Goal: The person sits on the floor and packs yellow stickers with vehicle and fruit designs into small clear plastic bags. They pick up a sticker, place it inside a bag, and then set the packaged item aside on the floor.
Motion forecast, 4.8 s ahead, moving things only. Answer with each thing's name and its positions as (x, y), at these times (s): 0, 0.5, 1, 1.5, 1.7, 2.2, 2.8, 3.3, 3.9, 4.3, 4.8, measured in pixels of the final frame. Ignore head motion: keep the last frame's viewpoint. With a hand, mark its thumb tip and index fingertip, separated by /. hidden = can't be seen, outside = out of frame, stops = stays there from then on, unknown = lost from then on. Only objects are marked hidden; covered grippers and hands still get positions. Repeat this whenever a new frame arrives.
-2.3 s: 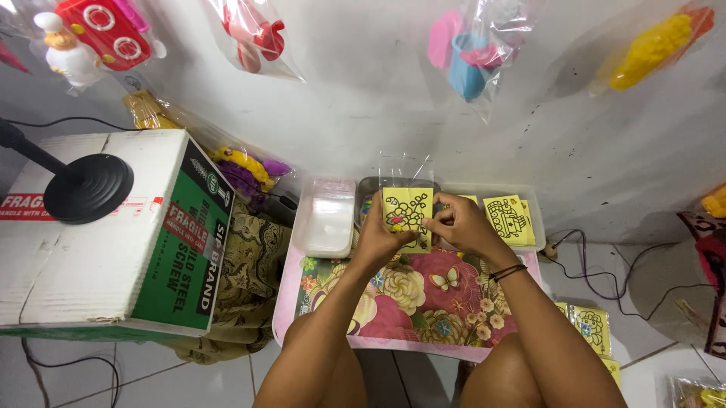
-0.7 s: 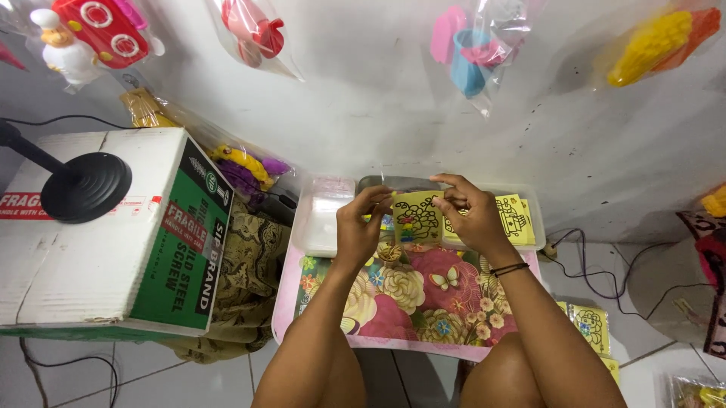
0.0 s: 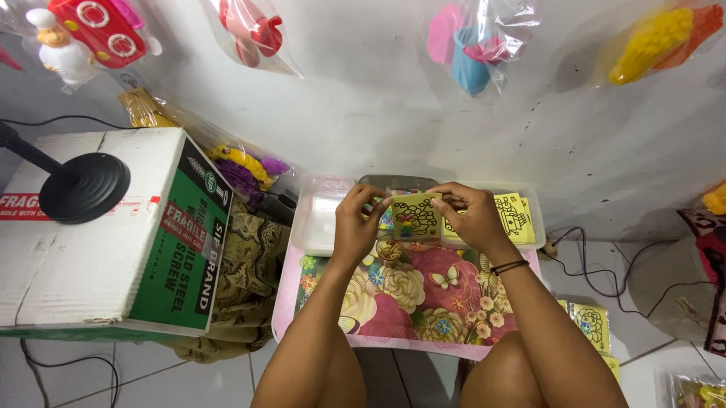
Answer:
bagged yellow grape sticker: (416, 215) (413, 214) (411, 223) (413, 234) (415, 243) (430, 222) (588, 255) (644, 368) (602, 375) (558, 357) (558, 353)
left hand: (389, 199)/(389, 197) (386, 199)/(387, 201) (386, 199)/(386, 199) (390, 205)/(386, 217) (396, 209)/(392, 221) (398, 200)/(395, 205) (397, 199)/(399, 196) (411, 217)/(411, 214) (400, 220)/(398, 214) (401, 223)/(400, 214) (405, 226)/(400, 220)
right hand: (436, 200)/(430, 192) (433, 203)/(430, 200) (433, 207)/(430, 200) (433, 212)/(429, 204) (428, 216)/(425, 214) (443, 205)/(450, 202) (611, 241)/(632, 234) (668, 359)/(678, 366) (622, 388)/(622, 371) (577, 366)/(572, 353) (553, 359)/(560, 347)

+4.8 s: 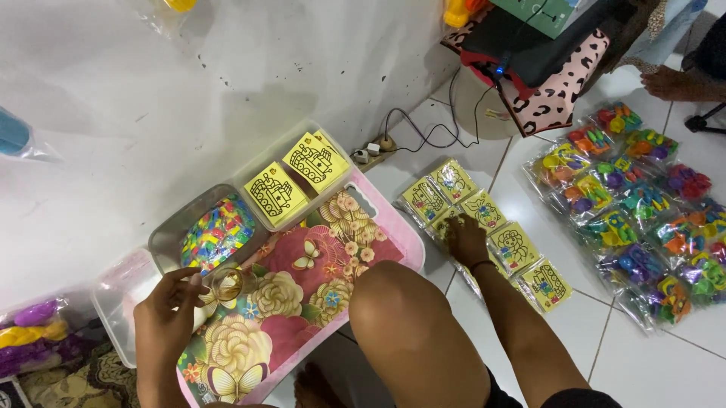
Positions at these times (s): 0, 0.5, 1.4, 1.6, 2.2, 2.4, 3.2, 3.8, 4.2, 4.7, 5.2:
small clear plastic bag: hidden hidden hidden hidden hidden hidden (148, 317) (173, 266) (180, 284) (172, 280) (162, 298)
left hand: (199, 281)/(196, 275) (204, 280)/(203, 274) (209, 280)/(211, 277) (191, 283)/(193, 279) (166, 305)/(168, 300) (172, 311)/(182, 306) (154, 325)/(158, 324) (189, 312)/(189, 297) (148, 296)/(133, 277) (179, 284)/(179, 283) (158, 294)/(167, 297)
right hand: (449, 234)/(448, 220) (441, 243)/(434, 227) (444, 240)/(441, 222) (438, 232)/(439, 220) (201, 283)/(191, 250) (196, 324)/(202, 312) (234, 355)/(230, 340) (170, 271)/(175, 249) (177, 250)/(179, 248) (159, 242)/(164, 242) (160, 254)/(165, 258)

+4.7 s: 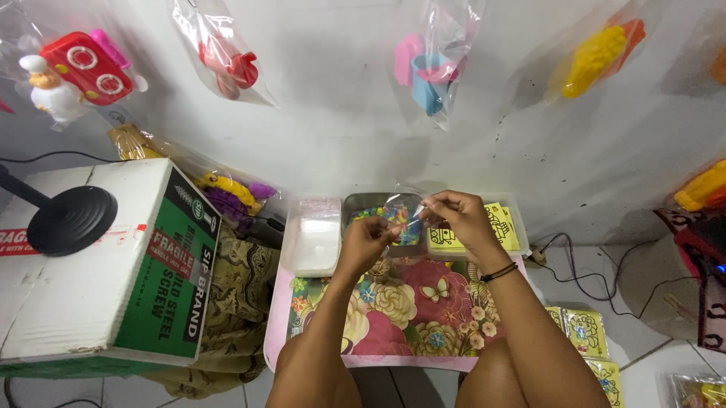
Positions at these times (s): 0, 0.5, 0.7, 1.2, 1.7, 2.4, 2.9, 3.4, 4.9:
small clear plastic bag: (403, 228) (398, 235) (403, 239) (406, 243) (403, 250) (399, 252) (398, 248) (403, 240) (400, 236)
left hand: (401, 233)/(396, 233) (397, 230)/(392, 236) (400, 241)/(395, 243) (394, 231)/(388, 232) (392, 232)/(390, 238) (388, 229)/(385, 243) (387, 234)/(387, 240) (381, 236)/(384, 233) (377, 236)/(376, 238)
right hand: (427, 201)/(424, 202) (429, 208)/(423, 212) (420, 238)/(408, 235) (423, 229)/(418, 249) (427, 253)/(408, 224) (419, 251)/(400, 218) (427, 253)/(410, 244) (432, 237)/(427, 243) (479, 227)/(484, 229)

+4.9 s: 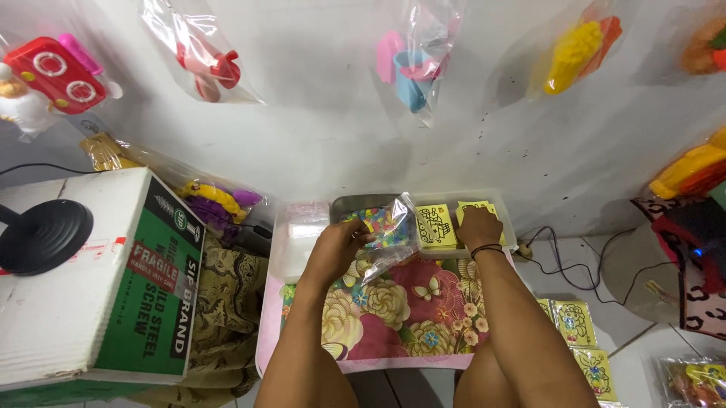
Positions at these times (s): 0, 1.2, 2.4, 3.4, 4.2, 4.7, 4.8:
yellow tank sticker: (479, 221) (439, 190) (424, 193) (398, 218) (386, 235) (379, 245) (380, 248)
right hand: (466, 224)/(470, 225) (459, 194)/(469, 153) (449, 197)/(453, 189) (424, 208)/(421, 190) (414, 222)/(410, 213) (407, 229)/(401, 223) (406, 234)/(400, 231)

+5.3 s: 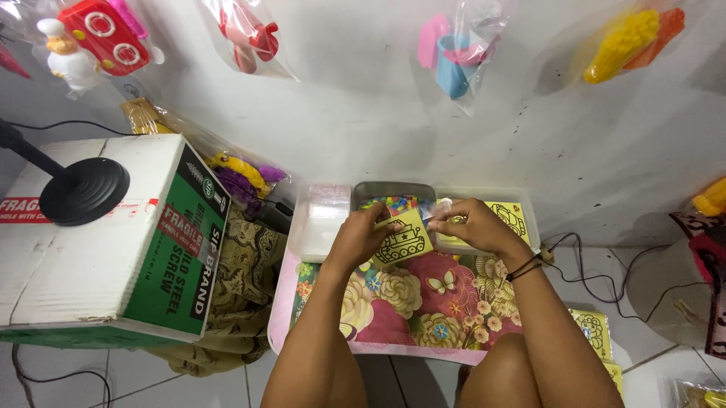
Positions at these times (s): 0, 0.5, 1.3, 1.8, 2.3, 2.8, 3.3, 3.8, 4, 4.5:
yellow tank sticker: (402, 238) (379, 212) (371, 216) (374, 217) stops
small clear plastic bag: (406, 235) (388, 208) (379, 212) (382, 212) stops
left hand: (397, 230)/(387, 224) (375, 203)/(363, 197) (367, 196)/(361, 194) (370, 197)/(364, 196) (374, 200)/(369, 200) stops
right hand: (435, 227)/(432, 228) (438, 201)/(432, 183) (404, 237)/(415, 227) (413, 232)/(419, 229) (448, 196)/(439, 187) (417, 238)/(415, 227) (395, 243)/(408, 235) (402, 236)/(411, 238) (413, 229)/(413, 211) (436, 211)/(430, 208)

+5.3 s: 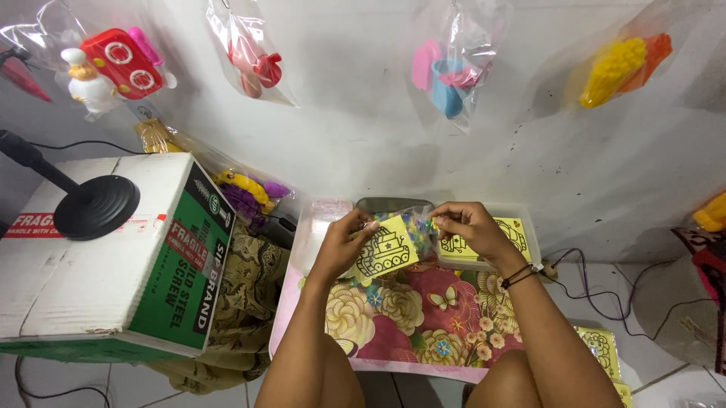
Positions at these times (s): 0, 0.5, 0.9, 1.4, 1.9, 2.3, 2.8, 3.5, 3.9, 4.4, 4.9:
yellow tank sticker: (385, 248) (380, 251) (381, 255) (386, 259) (395, 258) (407, 241) (406, 241) (409, 242) (406, 242) (392, 232) (389, 231)
small clear plastic bag: (394, 243) (390, 246) (391, 251) (397, 253) (406, 252) (419, 239) (417, 240) (419, 240) (416, 240) (401, 229) (400, 228)
bunch of small colorful capsules: (433, 224) (426, 226) (421, 233) (413, 240) (395, 238) (401, 225) (394, 226) (393, 223) (390, 223) (377, 215) (374, 215)
left hand: (380, 226)/(374, 227) (379, 228)/(371, 227) (384, 237)/(376, 232) (387, 243)/(380, 234) (398, 243)/(391, 227) (396, 228)/(395, 226) (396, 229)/(395, 232) (396, 227)/(396, 233) (393, 227)/(395, 230) (380, 219)/(380, 220) (375, 218)/(377, 220)
right hand: (439, 220)/(431, 217) (439, 221)/(432, 221) (432, 235)/(424, 220) (427, 234)/(422, 217) (406, 241)/(408, 243) (416, 227)/(433, 232) (408, 226)/(415, 226) (411, 223)/(415, 226) (409, 223)/(418, 229) (430, 201)/(430, 219) (427, 213)/(436, 226)

